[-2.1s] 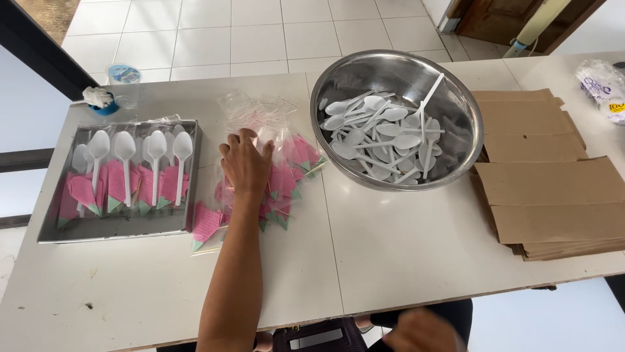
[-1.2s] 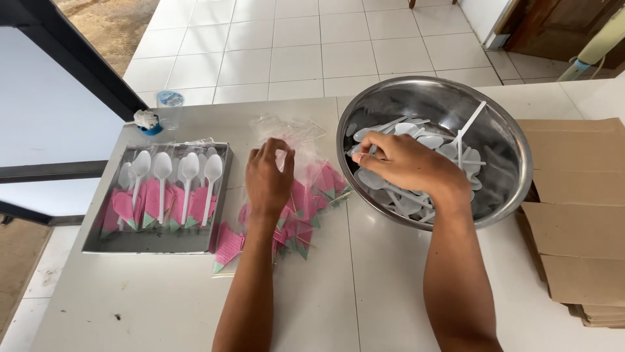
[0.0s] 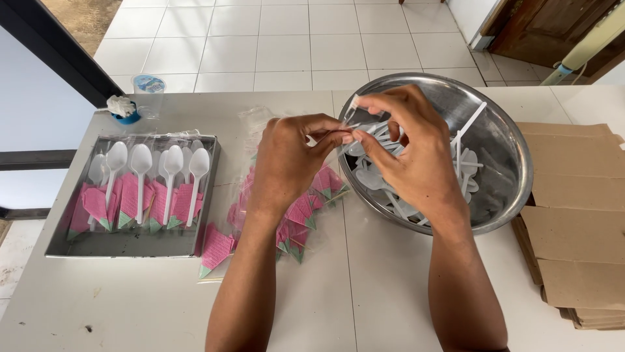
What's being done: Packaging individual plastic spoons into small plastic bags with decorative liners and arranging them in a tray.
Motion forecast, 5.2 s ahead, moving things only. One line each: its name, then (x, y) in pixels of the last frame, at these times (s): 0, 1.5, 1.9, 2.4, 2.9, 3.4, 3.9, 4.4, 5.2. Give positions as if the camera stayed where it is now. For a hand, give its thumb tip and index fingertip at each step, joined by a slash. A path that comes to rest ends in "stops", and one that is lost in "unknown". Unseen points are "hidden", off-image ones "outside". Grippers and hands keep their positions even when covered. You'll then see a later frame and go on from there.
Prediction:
clear bag with pink liner: (327, 135) (356, 123) (348, 113) (350, 123) (340, 132) (340, 133) (330, 120) (324, 118) (317, 117)
left hand: (354, 134)/(351, 134) (319, 128)/(318, 133) (325, 110)/(305, 77) (365, 144)/(369, 98) (355, 143)/(363, 103) (352, 146)/(365, 106) (343, 139)/(344, 99) (337, 133)/(335, 97) (339, 129)/(328, 93)
right hand: (356, 136)/(357, 108) (396, 115)/(399, 124) (392, 120)/(369, 106) (380, 127)/(359, 110) (383, 126)/(357, 117) (405, 116)/(381, 117) (413, 156)/(411, 166) (400, 188)/(399, 199) (395, 174)/(405, 178)

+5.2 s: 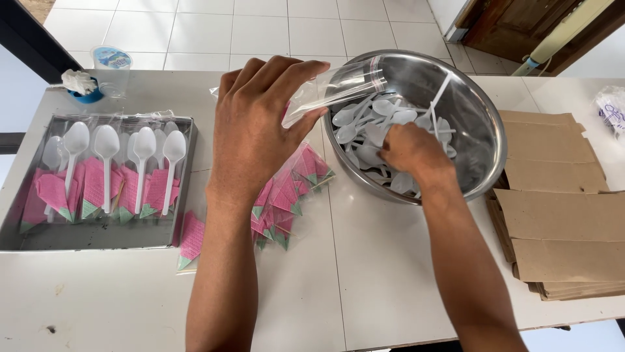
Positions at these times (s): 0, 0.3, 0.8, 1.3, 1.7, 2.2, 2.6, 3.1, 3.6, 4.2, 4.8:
steel mixing bowl: (414, 127) (415, 120) (415, 122) (430, 133) (438, 163) stops
clear bag with pink liner: (307, 95) (311, 94) (309, 97) (316, 100) (318, 102) (333, 107) (334, 110) (325, 106) (338, 112) (347, 118) (355, 122)
white plastic spoon: (389, 137) (399, 114) (377, 159) (433, 206) (446, 236) (474, 110) (465, 125) (507, 85) (445, 92) (347, 122) (355, 123)
left hand: (329, 108)/(319, 68) (333, 108)/(325, 71) (328, 111)/(323, 73) (331, 115)/(330, 76) (334, 117)/(333, 80) (340, 126)/(348, 82) (348, 129)/(353, 82) (339, 128)/(347, 78) (359, 133)/(362, 82) (359, 135)/(369, 89) (354, 145)/(349, 109)
right hand: (380, 158)/(390, 163) (412, 130)/(391, 134) (369, 180)/(370, 151) (426, 210)/(443, 217) (438, 264)/(443, 227) (474, 99)/(463, 112) (474, 104)/(473, 103) (545, 89)/(555, 89) (501, 88)/(510, 82) (411, 100)/(392, 99) (393, 115)/(393, 106)

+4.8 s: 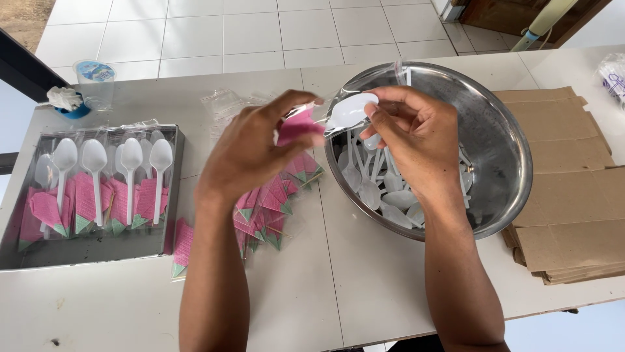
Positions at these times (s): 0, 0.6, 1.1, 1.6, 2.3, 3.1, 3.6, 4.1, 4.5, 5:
steel mixing bowl: (429, 152) (429, 152) (429, 152) (433, 154) (423, 100) (421, 93) stops
clear bag with pink liner: (329, 117) (324, 116) (125, 156) (131, 180) stops
white plastic spoon: (330, 118) (324, 121) (126, 150) (133, 174) stops
clear bag with pink liner: hidden hidden hidden hidden hidden (258, 171) (265, 174) (286, 189) (283, 200) (278, 192)
white plastic spoon: hidden hidden hidden hidden hidden hidden hidden (408, 104) (392, 63) (322, 150)
left hand: (328, 141)/(323, 103) (295, 122)/(299, 130) (124, 169)/(124, 159) (131, 194)/(126, 172) (272, 165)/(271, 157) (268, 157)/(267, 151) (251, 154)/(249, 144) (280, 164)/(274, 140) (282, 158)/(286, 161) (277, 158)/(281, 151)
right hand: (367, 107)/(368, 98) (385, 109)/(390, 86) (428, 146)/(415, 117) (383, 229)/(381, 207) (395, 162)/(398, 160) (389, 132)/(394, 135) (385, 113)/(393, 107) (396, 109)/(397, 106) (398, 74)/(392, 70) (329, 167)/(322, 163)

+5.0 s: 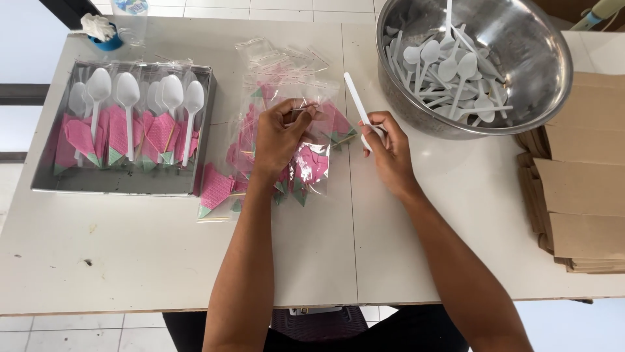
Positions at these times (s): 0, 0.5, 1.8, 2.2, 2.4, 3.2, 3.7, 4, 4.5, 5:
clear bag with pink liner: (311, 149) (289, 89) (321, 139) (319, 145) (323, 148) (325, 141) (329, 142) (328, 140) (334, 140) (324, 137)
white plastic spoon: (361, 110) (367, 110) (360, 126) (351, 131) (352, 136) (359, 131) (363, 126) (369, 117) (373, 118) (383, 111)
left hand: (315, 113)/(318, 106) (304, 95)/(311, 83) (332, 144)/(335, 131) (336, 144)/(333, 137) (340, 148)/(339, 139) (336, 140)/(337, 137) (338, 151)/(332, 144) (341, 146)/(334, 134) (336, 148)/(334, 132) (308, 150)/(306, 122)
right hand: (366, 129)/(359, 124) (377, 123)/(370, 120) (351, 146)/(355, 143) (350, 143)/(350, 138) (354, 145)/(351, 143) (358, 148)/(356, 144) (359, 145)/(359, 142) (361, 136)/(363, 133) (363, 138)/(364, 131) (371, 131)/(374, 127)

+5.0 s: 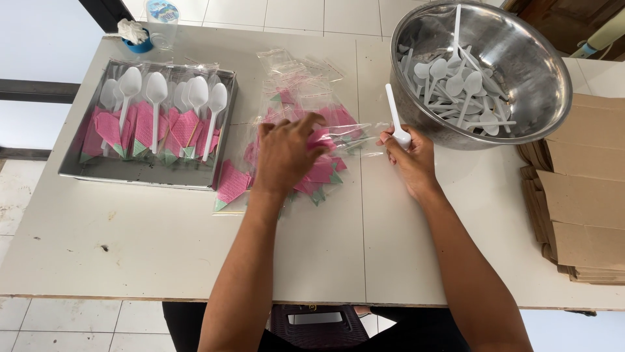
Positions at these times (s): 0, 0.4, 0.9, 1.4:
clear bag with pink liner: (339, 139) (337, 129) (342, 125) (330, 122)
left hand: (323, 150)/(323, 123) (317, 126)/(292, 97) (324, 134)/(314, 136) (324, 124)/(300, 111)

